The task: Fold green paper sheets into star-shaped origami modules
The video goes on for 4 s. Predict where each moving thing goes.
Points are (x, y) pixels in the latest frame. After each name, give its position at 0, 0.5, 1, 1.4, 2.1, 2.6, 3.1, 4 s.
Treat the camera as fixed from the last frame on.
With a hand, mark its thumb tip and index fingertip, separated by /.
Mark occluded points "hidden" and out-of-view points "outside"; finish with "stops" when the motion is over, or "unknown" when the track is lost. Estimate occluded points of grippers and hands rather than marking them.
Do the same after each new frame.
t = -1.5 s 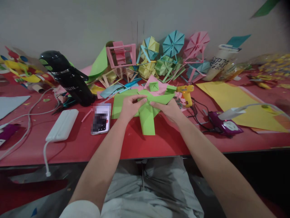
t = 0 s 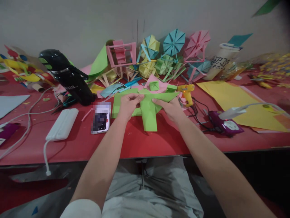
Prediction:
creased green origami paper: (150, 105) (153, 100) (157, 97) (159, 93) (158, 95) (154, 98) (150, 98) (155, 97)
left hand: (148, 94)/(143, 98) (153, 98)/(147, 103) (153, 101)/(148, 104) (152, 101)/(148, 105) (150, 103)/(146, 106) (149, 99)/(144, 105) (143, 99)/(143, 99) (140, 90)/(144, 95)
right hand: (152, 100)/(154, 96) (157, 95)/(159, 93) (162, 91)/(165, 90) (166, 88)/(170, 88) (164, 90)/(167, 90) (160, 92)/(163, 91) (156, 96)/(157, 94) (159, 97)/(162, 94)

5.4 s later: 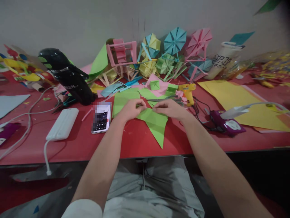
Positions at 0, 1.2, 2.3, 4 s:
creased green origami paper: (154, 119) (149, 119) (151, 115) (152, 106)
right hand: (152, 111)/(152, 112) (155, 111)/(157, 113) (152, 107)/(150, 109) (159, 100)/(159, 100)

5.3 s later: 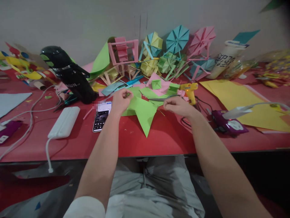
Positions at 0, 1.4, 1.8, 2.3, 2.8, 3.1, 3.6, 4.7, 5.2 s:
creased green origami paper: (143, 111) (146, 118) (147, 118) (147, 118) (146, 119) (146, 119) (147, 118) (147, 114) (148, 112)
left hand: (133, 96)/(133, 97) (144, 108)/(146, 102) (144, 109)/(147, 104) (145, 109)/(148, 105) (144, 108)/(148, 106) (145, 108)/(148, 105) (144, 108)/(147, 106) (144, 106)/(144, 110) (144, 104)/(144, 104)
right hand: (163, 108)/(166, 110) (153, 107)/(153, 97) (155, 104)/(152, 102) (156, 106)/(153, 104) (156, 108)/(152, 105) (154, 105)/(154, 102) (157, 107)/(154, 102) (157, 107)/(153, 102) (155, 105)/(155, 100)

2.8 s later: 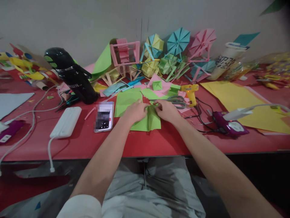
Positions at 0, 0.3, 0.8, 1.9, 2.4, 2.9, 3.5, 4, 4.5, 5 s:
creased green origami paper: (147, 119) (146, 119) (147, 119) (148, 115) (148, 113) (148, 112) (148, 111) (149, 111) (150, 108) (150, 107)
left hand: (145, 109)/(148, 107) (145, 109)/(148, 106) (145, 109)/(148, 106) (144, 107)/(145, 111) (144, 105)/(145, 104) (145, 108)/(145, 112) stops

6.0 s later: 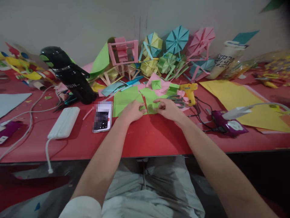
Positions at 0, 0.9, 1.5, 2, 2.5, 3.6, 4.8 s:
creased green origami paper: (150, 105) (150, 96) (153, 101) (155, 101) (152, 97) (156, 104) (151, 108)
left hand: (145, 111)/(144, 110) (144, 99)/(144, 101) (153, 111)/(159, 95) (158, 109)/(155, 95) (150, 95)/(149, 97) (146, 105)/(152, 100) (152, 101)/(149, 99)
right hand: (154, 109)/(152, 104) (153, 99)/(153, 102) (157, 96)/(159, 96) (161, 91)/(163, 96) (161, 92)/(163, 97) (163, 98)/(164, 95) (153, 101)/(156, 103)

